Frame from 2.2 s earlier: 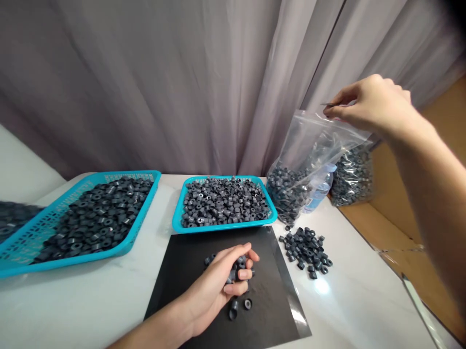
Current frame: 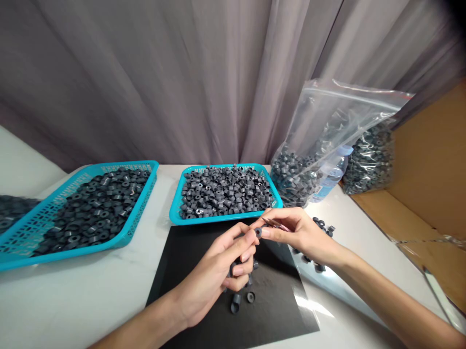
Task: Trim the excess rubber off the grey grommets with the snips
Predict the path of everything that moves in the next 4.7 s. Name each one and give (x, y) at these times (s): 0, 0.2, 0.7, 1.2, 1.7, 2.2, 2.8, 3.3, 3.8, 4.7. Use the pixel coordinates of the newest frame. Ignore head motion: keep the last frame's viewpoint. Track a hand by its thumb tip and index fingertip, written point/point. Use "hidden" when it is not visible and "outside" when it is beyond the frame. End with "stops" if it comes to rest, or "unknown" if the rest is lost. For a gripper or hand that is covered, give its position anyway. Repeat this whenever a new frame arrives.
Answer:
red-handled metal snips: (275, 224) (276, 225) (275, 221) (275, 224) (276, 225) (277, 227) (373, 66) (352, 89) (374, 153) (278, 241)
handful of grey grommets: (234, 268) (234, 267) (232, 263) (232, 266) hidden hidden (237, 267) (239, 273) (237, 271) (239, 259)
grey rubber grommet: (258, 233) (258, 233) (254, 228) (257, 232) (259, 234) (260, 237) (346, 75) hidden hidden hidden
left hand: (259, 231)/(257, 243) (259, 233)/(258, 242) (253, 228)/(249, 243) (257, 229)/(249, 247) (264, 236)/(253, 250) (266, 242)/(255, 254) (254, 236)/(250, 264) (256, 251)/(264, 265) (258, 237)/(269, 252) (254, 229)/(251, 246)
right hand: (262, 235)/(250, 230) (261, 235)/(251, 230) (261, 230)/(252, 222) (259, 233)/(256, 230) (262, 235)/(256, 231) (262, 237)/(258, 234) (352, 80)/(357, 67) (353, 85)/(360, 102) (313, 172)/(311, 176) (261, 242)/(260, 241)

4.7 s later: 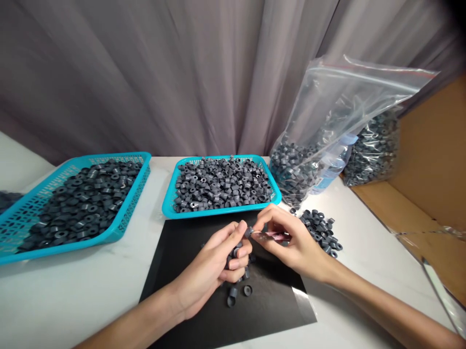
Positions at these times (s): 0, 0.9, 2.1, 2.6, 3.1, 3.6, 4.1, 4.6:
red-handled metal snips: (275, 236) (271, 223) (269, 229) (273, 227) (275, 230) (275, 233) (284, 234) (282, 238)
handful of grey grommets: (234, 255) (229, 252) (236, 266) (237, 264) (236, 266) (242, 268) (244, 270) (245, 271)
grey rubber grommet: (249, 232) (255, 228) (257, 235) (258, 235) (258, 235) (260, 234) hidden hidden
left hand: (250, 223)/(247, 241) (246, 222)/(243, 236) (258, 229)/(260, 242) (257, 230)/(260, 241) (259, 232)/(253, 244) (266, 241)/(260, 251) (266, 243)/(263, 253) (267, 246)/(265, 255)
right hand: (258, 237)/(256, 236) (259, 230)/(253, 217) (259, 237)/(249, 238) (260, 234)/(250, 231) (264, 235)/(259, 233) (260, 234)/(266, 242) (265, 235)/(268, 240) (268, 250)/(271, 248)

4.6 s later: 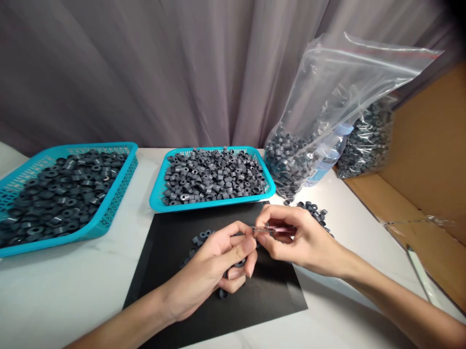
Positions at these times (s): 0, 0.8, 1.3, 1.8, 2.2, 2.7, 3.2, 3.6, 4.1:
red-handled metal snips: (274, 231) (277, 231) (292, 210) (287, 233) (288, 211) (287, 237) (285, 233) (277, 235) (277, 237)
right hand: (259, 243)/(262, 241) (259, 249)/(263, 243) (275, 216)/(294, 221) (266, 253)/(264, 246) (269, 219)/(273, 232) (265, 263)/(262, 247) (261, 248)/(255, 233) (259, 248)/(253, 240) (257, 249)/(252, 232)

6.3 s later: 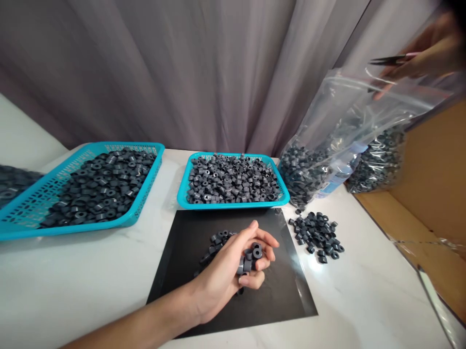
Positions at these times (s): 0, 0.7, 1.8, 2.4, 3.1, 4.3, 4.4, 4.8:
red-handled metal snips: hidden hidden (270, 253) (270, 255) (311, 215) (285, 287) (282, 293) (281, 288)
handful of grey grommets: (249, 260) (245, 266) (240, 268) (240, 261) (251, 262) (243, 250) stops
left hand: (264, 222)/(275, 247) (248, 219)/(267, 246) (247, 224)/(267, 246) (244, 223)/(265, 243) (273, 239)/(283, 234) (251, 228)/(275, 230) (252, 226)/(276, 231) (253, 232)/(275, 231)

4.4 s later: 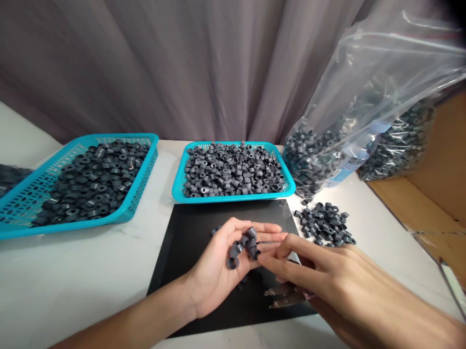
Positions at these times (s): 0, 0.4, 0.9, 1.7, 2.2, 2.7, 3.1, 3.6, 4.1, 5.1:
red-handled metal snips: (287, 297) (286, 290) (285, 280) (300, 227) (290, 256) (282, 258) (321, 232) (307, 242) (293, 232) (300, 234)
handful of grey grommets: (242, 247) (243, 248) (243, 245) (246, 245) (231, 226) (230, 227) (240, 240) (245, 249) (249, 260) (251, 265)
grey rubber grommet: (255, 252) (256, 253) (260, 249) (263, 256) (265, 261) (266, 259) (292, 228) hidden hidden hidden
grey rubber grommet: hidden hidden hidden hidden hidden hidden hidden hidden (284, 242) (294, 241)
grey rubber grommet: hidden hidden hidden hidden hidden hidden hidden (253, 232) (266, 232) (266, 238)
left hand: (252, 221)/(279, 225) (254, 227)/(278, 226) (253, 216)/(277, 226) (255, 229)/(283, 229) (239, 209)/(254, 208) (242, 210)/(257, 212) (247, 221)/(274, 226) (253, 226)/(282, 227) (262, 224)/(282, 254) (263, 232)/(286, 258)
right hand: (304, 272)/(260, 261) (305, 271)/(259, 256) (302, 266)/(261, 251) (303, 239)/(293, 250) (279, 263)/(279, 261) (286, 258)/(280, 264) (306, 239)/(299, 238) (291, 244)/(267, 241) (272, 253)/(278, 266) (287, 258)/(297, 260)

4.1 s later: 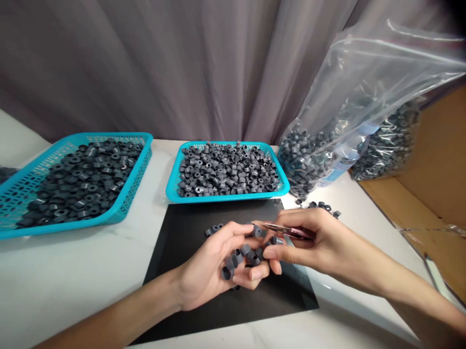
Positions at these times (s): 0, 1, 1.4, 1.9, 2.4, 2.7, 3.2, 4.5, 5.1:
red-handled metal snips: (285, 231) (292, 232) (317, 207) (303, 221) (289, 226) (294, 219) (298, 214) (306, 229) (304, 219)
handful of grey grommets: (242, 260) (244, 265) (243, 263) (240, 265) (237, 271) (236, 269) (237, 269) hidden (233, 269)
grey rubber grommet: (276, 241) (286, 240) hidden hidden hidden hidden hidden hidden hidden
grey rubber grommet: (258, 232) (259, 237) (257, 239) (257, 239) (264, 242) (269, 234) (273, 232) (272, 238) (274, 233)
left hand: (256, 224)/(274, 253) (256, 231)/(278, 256) (258, 233)/(282, 245) (263, 239)/(271, 249) (273, 249)/(268, 249) (269, 239)/(261, 248) (268, 238)/(268, 251) (268, 238)/(275, 246) (267, 237)/(266, 249)
right hand: (264, 252)/(271, 265) (279, 257)/(288, 258) (310, 220)/(335, 219) (287, 227)/(293, 238) (271, 240)/(266, 241) (273, 231)/(271, 235) (275, 224)/(276, 232) (282, 241)/(276, 240) (280, 231)/(278, 235)

